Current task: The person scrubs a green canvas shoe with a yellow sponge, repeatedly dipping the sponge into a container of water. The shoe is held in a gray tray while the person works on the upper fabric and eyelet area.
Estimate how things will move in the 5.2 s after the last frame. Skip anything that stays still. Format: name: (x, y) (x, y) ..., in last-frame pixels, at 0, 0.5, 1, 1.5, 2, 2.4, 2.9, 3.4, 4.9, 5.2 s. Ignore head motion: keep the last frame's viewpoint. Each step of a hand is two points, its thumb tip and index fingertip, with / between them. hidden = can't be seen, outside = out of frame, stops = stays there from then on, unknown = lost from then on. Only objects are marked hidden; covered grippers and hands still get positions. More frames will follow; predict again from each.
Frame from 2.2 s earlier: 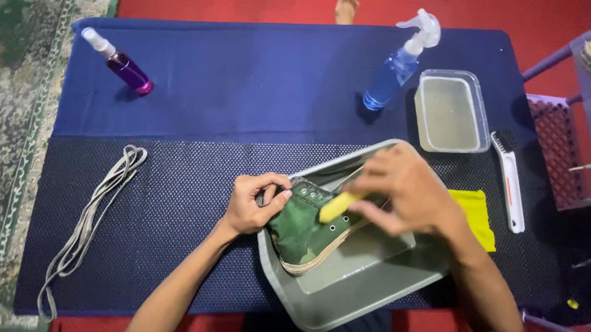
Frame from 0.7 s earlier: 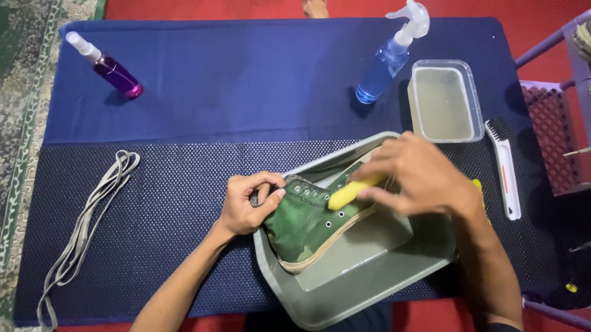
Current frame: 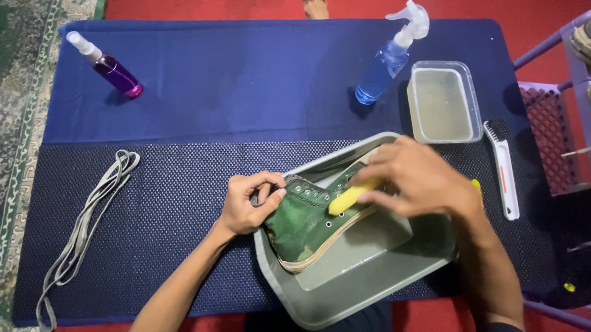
yellow scrub brush: (355, 195) (356, 202) (468, 137) (488, 122) (414, 196) (364, 189) (355, 185) (345, 192) (319, 239) (320, 231)
right hand: (354, 197)/(354, 189) (358, 206)/(354, 199) (467, 142)/(472, 134) (485, 130)/(492, 118) (414, 208)/(405, 190) (367, 195)/(366, 183) (359, 191)/(357, 178) (351, 199)/(350, 184) (317, 250)/(313, 237) (320, 244)/(320, 228)

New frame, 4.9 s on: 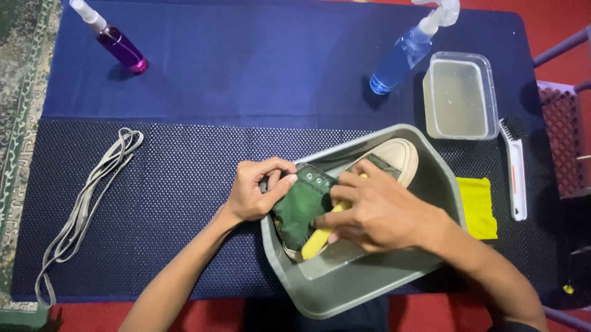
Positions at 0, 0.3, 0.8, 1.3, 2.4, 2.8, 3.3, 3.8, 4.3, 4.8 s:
yellow scrub brush: (329, 229) (331, 221) (328, 218) (331, 233) (370, 206) (364, 207) (378, 183) (384, 171) (390, 173) (392, 186)
green canvas high-top shoe: (325, 203) (325, 200) (324, 199) (327, 202) (336, 200) stops
right hand: (327, 240)/(323, 226) (330, 234)/(331, 218) (330, 225)/(330, 210) (338, 239)/(320, 224) (377, 216)/(363, 194) (363, 216)/(354, 199) (380, 195)/(369, 176) (385, 180)/(379, 166) (391, 182)/(385, 167) (395, 195)/(388, 181)

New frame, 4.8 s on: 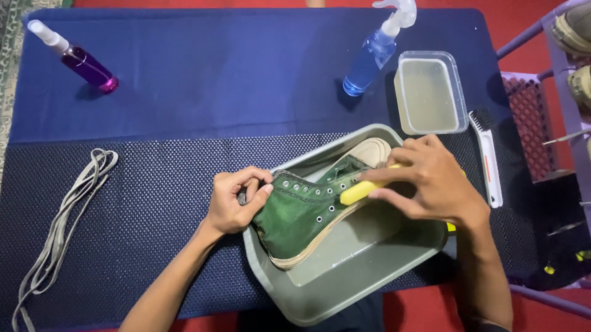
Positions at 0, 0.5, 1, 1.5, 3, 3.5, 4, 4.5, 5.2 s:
yellow scrub brush: (368, 186) (347, 198) (319, 200) (299, 215) (281, 202) (296, 187) (303, 183) (313, 179) (318, 171)
green canvas high-top shoe: (319, 207) (316, 207) (314, 206) (301, 203) (302, 216) (305, 211) stops
left hand: (271, 187)/(275, 185) (271, 188)/(274, 187) (270, 187)/(273, 186) (269, 186)/(271, 187) (272, 186)/(277, 184) (255, 172)/(279, 183) (262, 175)/(278, 183) (272, 194)/(278, 184) (278, 190)/(278, 186)
right hand: (372, 195)/(364, 182) (348, 207)/(345, 193) (319, 203)/(317, 193) (304, 214)/(286, 207) (286, 197)/(266, 186) (295, 188)/(285, 175) (303, 186)/(295, 174) (318, 180)/(302, 169) (315, 177)/(305, 164)

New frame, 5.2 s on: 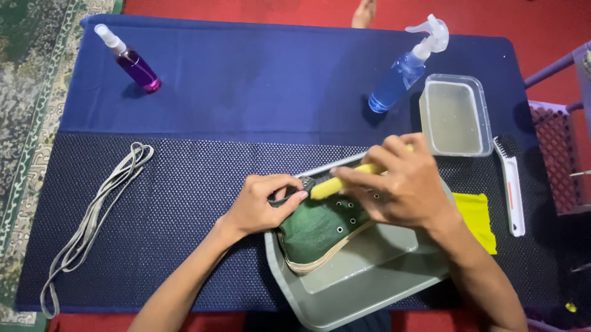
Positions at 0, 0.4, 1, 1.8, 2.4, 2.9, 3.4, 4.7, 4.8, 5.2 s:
yellow scrub brush: (344, 180) (335, 203) (349, 182) (343, 192) (341, 184) (354, 181) (357, 183) (346, 197) (340, 209) (351, 196)
right hand: (341, 185)/(333, 172) (330, 208)/(323, 196) (349, 190)/(339, 173) (341, 199)/(332, 186) (345, 185)/(331, 173) (353, 193)/(347, 174) (356, 196)/(348, 175) (346, 208)/(340, 190) (340, 222)/(332, 207) (349, 207)/(343, 190)

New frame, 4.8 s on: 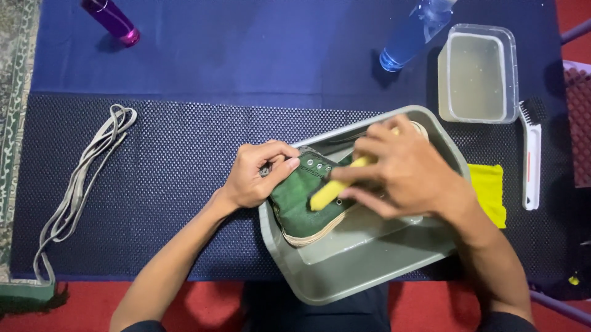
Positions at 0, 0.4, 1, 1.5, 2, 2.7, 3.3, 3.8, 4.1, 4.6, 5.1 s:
yellow scrub brush: (341, 182) (354, 167) (358, 166) (366, 162) (339, 173) (329, 167) (313, 187) (306, 195) (304, 212) (307, 226) (319, 222)
green canvas high-top shoe: (328, 186) (332, 192) (330, 187) (331, 186) (329, 190) (325, 192) (322, 187) (321, 189) (314, 183) (322, 184) (322, 184)
right hand: (340, 197)/(332, 179) (352, 180)/(345, 160) (357, 179)/(351, 161) (366, 178)/(360, 156) (336, 185)/(330, 165) (324, 169)/(315, 154) (321, 186)/(301, 176) (300, 196)/(297, 187) (305, 209)/(291, 209) (304, 231)/(287, 224) (322, 224)/(305, 220)

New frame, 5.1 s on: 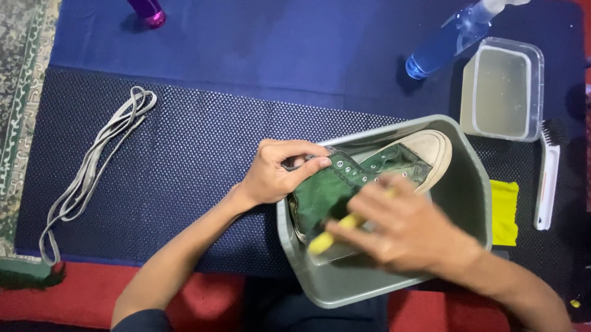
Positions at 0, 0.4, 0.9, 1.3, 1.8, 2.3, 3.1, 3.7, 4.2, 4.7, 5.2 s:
yellow scrub brush: (343, 226) (348, 235) (360, 232) (374, 214) (382, 198) (401, 179) (395, 179) (407, 163) (403, 168) (410, 178) (411, 188)
green canvas high-top shoe: (346, 187) (351, 188) (357, 192) (359, 190) (360, 190) (362, 191) stops
left hand: (326, 162)/(328, 158) (326, 162)/(328, 160) (324, 165)/(324, 166) (328, 166)/(323, 169) stops
right hand: (346, 228)/(328, 223) (346, 240)/(331, 231) (352, 242)/(348, 226) (382, 224)/(368, 206) (384, 207)/(377, 190) (396, 189)/(396, 169) (389, 192)/(387, 173) (404, 180)/(400, 157) (401, 186)/(394, 163) (406, 190)/(399, 170) (408, 198)/(405, 181)

